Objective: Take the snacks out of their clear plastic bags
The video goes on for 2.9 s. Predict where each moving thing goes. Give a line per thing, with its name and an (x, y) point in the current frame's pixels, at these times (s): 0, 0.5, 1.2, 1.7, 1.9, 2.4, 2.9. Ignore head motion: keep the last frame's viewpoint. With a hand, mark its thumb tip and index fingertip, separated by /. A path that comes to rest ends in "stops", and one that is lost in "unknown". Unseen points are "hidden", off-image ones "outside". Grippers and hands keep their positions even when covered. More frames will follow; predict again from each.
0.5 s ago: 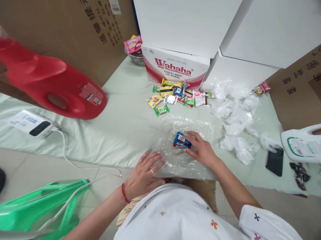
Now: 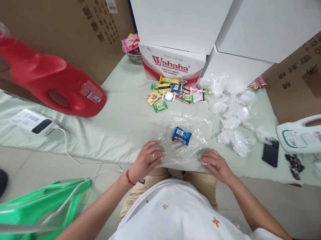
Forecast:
clear plastic bag: (185, 141) (184, 129) (182, 134) (184, 136) (184, 136) (185, 146) (183, 138)
left hand: (160, 156)/(163, 157) (158, 112)/(159, 110) (178, 140)/(185, 140) (170, 128)/(163, 126) (170, 132)/(170, 133) (177, 134)/(181, 132) (176, 140)/(181, 134)
right hand: (204, 162)/(200, 162) (208, 130)/(207, 127) (186, 132)/(181, 132) (184, 144)/(174, 141) (183, 144)/(173, 140) (205, 146)/(197, 137) (182, 129)/(179, 128)

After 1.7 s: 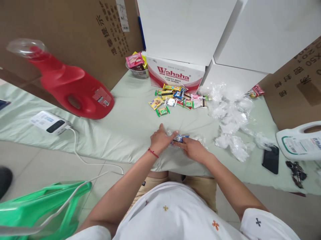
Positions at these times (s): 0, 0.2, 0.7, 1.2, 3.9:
blue snack packet: (180, 139) (178, 137) (182, 139) (183, 141) (253, 95)
clear plastic bag: (185, 139) (184, 139) (186, 149) (183, 141) (253, 95)
left hand: (171, 131)/(164, 129) (171, 135)/(171, 136) (178, 137)/(181, 135) (176, 143)/(182, 137) (169, 152)/(174, 150)
right hand: (184, 147)/(175, 144) (183, 147)/(173, 143) (205, 150)/(197, 141) (182, 132)/(180, 131) (232, 104)/(235, 102)

